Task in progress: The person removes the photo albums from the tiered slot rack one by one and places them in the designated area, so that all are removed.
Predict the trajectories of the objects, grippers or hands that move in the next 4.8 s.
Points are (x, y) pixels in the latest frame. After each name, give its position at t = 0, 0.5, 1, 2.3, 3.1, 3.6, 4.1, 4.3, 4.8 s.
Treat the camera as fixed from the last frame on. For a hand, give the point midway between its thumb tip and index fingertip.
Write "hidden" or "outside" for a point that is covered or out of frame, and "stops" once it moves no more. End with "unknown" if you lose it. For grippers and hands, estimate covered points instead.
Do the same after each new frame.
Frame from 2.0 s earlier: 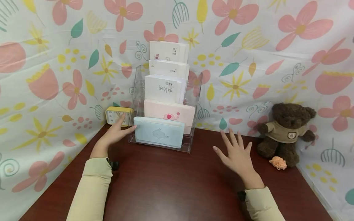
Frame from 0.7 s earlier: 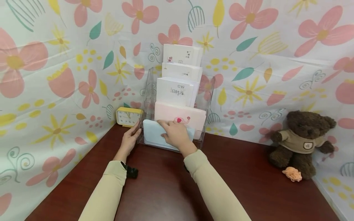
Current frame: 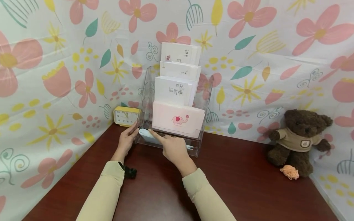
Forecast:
stack of light blue albums: (160, 139) (162, 136) (161, 125) (221, 130) (232, 135) (224, 149) (222, 152) stops
right hand: (164, 136) (166, 134) (174, 123) (241, 121) (253, 128) (242, 140) (239, 143) (238, 144) (237, 145)

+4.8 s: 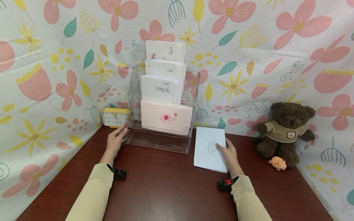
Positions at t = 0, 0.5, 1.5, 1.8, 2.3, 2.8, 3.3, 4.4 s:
stack of pink elephant albums: (166, 118) (166, 118) (166, 118) (166, 118) (166, 118) (164, 118) (154, 122) (155, 124)
right hand: (227, 140) (226, 143) (228, 136) (218, 126) (186, 107) (181, 109) (171, 120) (172, 125)

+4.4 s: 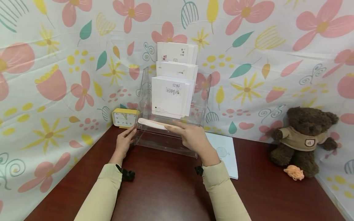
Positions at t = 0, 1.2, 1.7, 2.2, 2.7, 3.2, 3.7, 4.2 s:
stack of pink elephant albums: (164, 126) (168, 114) (181, 114) (203, 112) (233, 122) (252, 134) (260, 136) (260, 141)
right hand: (181, 128) (188, 116) (204, 117) (229, 119) (260, 130) (279, 142) (287, 143) (286, 146)

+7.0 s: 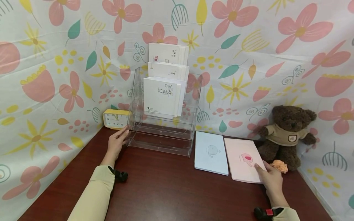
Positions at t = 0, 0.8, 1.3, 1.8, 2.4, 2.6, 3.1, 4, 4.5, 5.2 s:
stack of pink elephant albums: (245, 160) (244, 160) (244, 160) (235, 158) stops
stack of white albums with black lettering: (162, 97) (162, 97) (162, 97) (162, 97) (162, 97) (162, 97) (161, 98) (158, 100) (158, 105) (165, 114)
right hand: (266, 162) (265, 165) (267, 163) (241, 142) (186, 100) (173, 89) (166, 88) (161, 104) (162, 108) (178, 123)

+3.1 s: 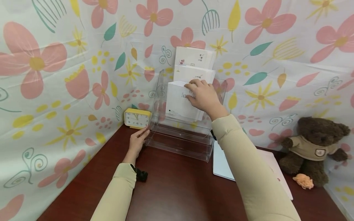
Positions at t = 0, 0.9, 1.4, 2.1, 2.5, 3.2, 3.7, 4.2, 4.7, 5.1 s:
stack of white albums with black lettering: (184, 101) (181, 103) (181, 109) (187, 118) (196, 119) (199, 135) (199, 147) (194, 160) (180, 188) (177, 190)
right hand: (191, 92) (187, 107) (188, 112) (204, 128) (217, 126) (225, 137) (224, 145) (216, 154) (198, 167) (192, 170)

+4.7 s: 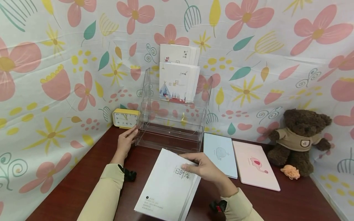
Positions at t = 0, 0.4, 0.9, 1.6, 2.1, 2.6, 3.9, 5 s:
stack of white albums with black lettering: (169, 185) (167, 187) (166, 188) (165, 189) stops
right hand: (185, 162) (180, 166) (179, 166) (179, 167) (178, 168) (178, 169) (179, 169) (196, 133)

